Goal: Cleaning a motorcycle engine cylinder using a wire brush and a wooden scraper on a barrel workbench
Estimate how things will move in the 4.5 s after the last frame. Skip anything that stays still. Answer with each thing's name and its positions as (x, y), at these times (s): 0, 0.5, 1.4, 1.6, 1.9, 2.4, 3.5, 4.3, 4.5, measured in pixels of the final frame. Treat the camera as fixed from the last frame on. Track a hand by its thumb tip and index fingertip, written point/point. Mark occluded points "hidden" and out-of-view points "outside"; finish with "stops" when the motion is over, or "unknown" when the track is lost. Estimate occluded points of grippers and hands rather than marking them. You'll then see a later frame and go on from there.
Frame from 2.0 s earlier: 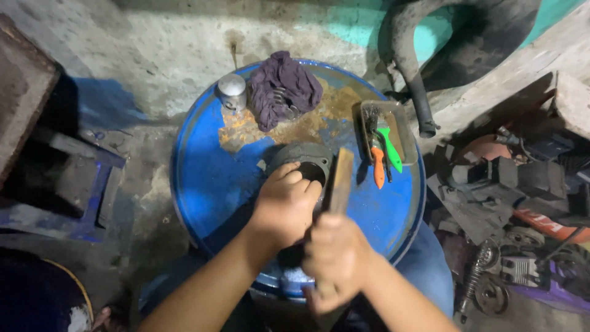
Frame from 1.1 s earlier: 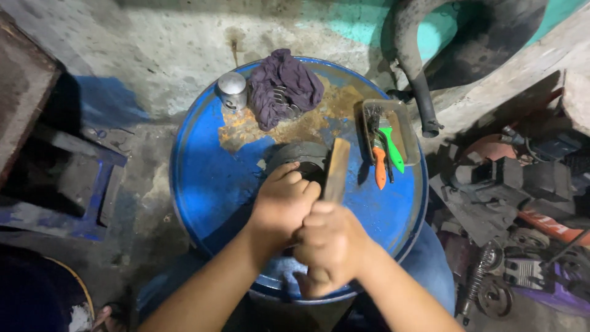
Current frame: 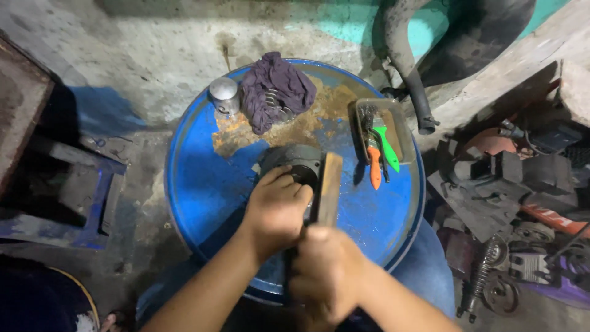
wooden-handled wire brush: (328, 203) (335, 214) (334, 198) (337, 200) (324, 213) (326, 215) (331, 185) (324, 216) (331, 177)
right hand: (295, 316)/(313, 290) (298, 318)/(322, 301) (306, 303)/(307, 280) (307, 301)/(310, 287) (296, 320)/(311, 301) (298, 313)/(307, 303) (296, 289)/(306, 270) (287, 320)/(306, 302) (288, 271)/(303, 257)

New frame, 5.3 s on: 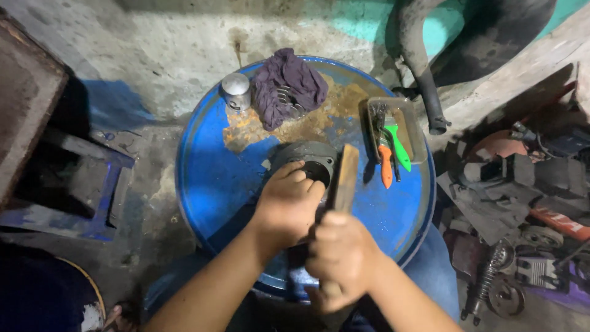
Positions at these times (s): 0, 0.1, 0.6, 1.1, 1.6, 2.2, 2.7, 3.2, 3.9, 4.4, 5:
wooden-handled wire brush: (345, 190) (343, 178) (340, 176) (339, 173) (341, 171) (339, 206) (340, 213) (336, 216) (343, 176) (345, 173) (341, 189)
right hand: (314, 294)/(320, 277) (301, 274)/(317, 259) (303, 272)/(319, 258) (304, 269)/(315, 255) (309, 269)/(319, 252) (311, 300)/(324, 294) (311, 305)/(318, 298) (307, 314)/(322, 306) (308, 272)/(318, 256) (310, 265)/(320, 253) (302, 288)/(316, 275)

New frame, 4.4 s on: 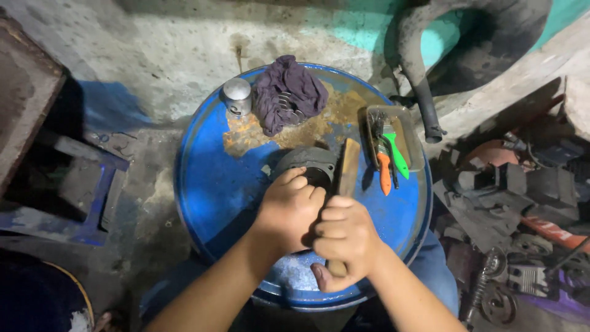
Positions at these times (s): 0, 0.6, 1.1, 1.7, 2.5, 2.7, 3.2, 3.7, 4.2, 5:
wooden-handled wire brush: (348, 178) (343, 194) (342, 207) (347, 219) (349, 189) (337, 219) (338, 214) (341, 200) (346, 188) (345, 213)
left hand: (320, 213)/(313, 211) (317, 210)/(311, 210) (320, 214)/(313, 210) (321, 226)/(313, 210) (321, 214)/(313, 210) (318, 213)/(314, 210) (317, 212)/(315, 208) (318, 207)/(313, 208) (320, 211)/(312, 210) (318, 222)/(312, 211)
right hand: (312, 269)/(321, 257) (304, 292)/(317, 279) (306, 310)/(322, 294) (321, 318)/(321, 304) (306, 285)/(322, 272) (304, 310)/(316, 305) (301, 314)/(310, 298) (302, 296)/(310, 286) (303, 286)/(318, 267) (312, 310)/(314, 297)

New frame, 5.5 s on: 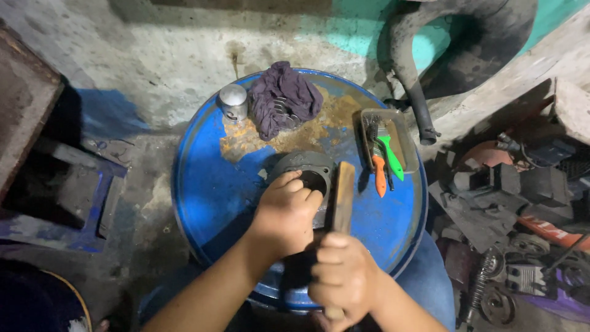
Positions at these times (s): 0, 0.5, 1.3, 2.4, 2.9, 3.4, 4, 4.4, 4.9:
wooden-handled wire brush: (343, 209) (340, 206) (339, 216) (345, 192) (342, 189) (344, 182) (343, 184) stops
right hand: (311, 312)/(319, 293) (312, 302)/(318, 288) (309, 316)/(311, 300) (314, 293)/(323, 274) (314, 290)/(316, 267) (306, 278)/(319, 262) (308, 279)/(315, 266) (299, 275)/(316, 262) (304, 278)/(310, 261)

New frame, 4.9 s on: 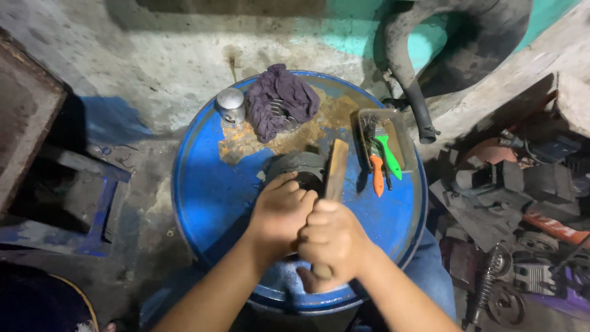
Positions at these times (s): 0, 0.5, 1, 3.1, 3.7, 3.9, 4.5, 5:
wooden-handled wire brush: (335, 182) (337, 194) (340, 196) (332, 209) (340, 189) (339, 216) (337, 216) (335, 218)
right hand: (300, 277)/(306, 261) (295, 288)/(313, 279) (310, 287)/(313, 279) (300, 306)/(311, 296) (301, 285)/(320, 271) (306, 314)/(316, 298) (301, 316)/(311, 300) (307, 320)/(307, 302)

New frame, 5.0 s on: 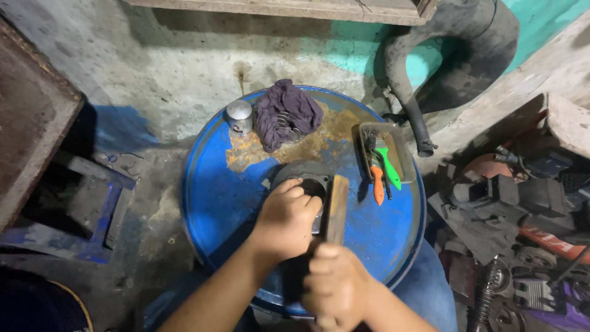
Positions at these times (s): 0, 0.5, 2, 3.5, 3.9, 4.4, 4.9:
wooden-handled wire brush: (336, 221) (339, 221) (338, 198) (340, 189) (339, 211) (342, 209) (339, 205)
right hand: (310, 317)/(309, 302) (306, 319)/(316, 301) (305, 294)/(319, 278) (302, 277)/(319, 267) (305, 310)/(315, 291) (308, 306)/(320, 289) (305, 304)/(319, 284)

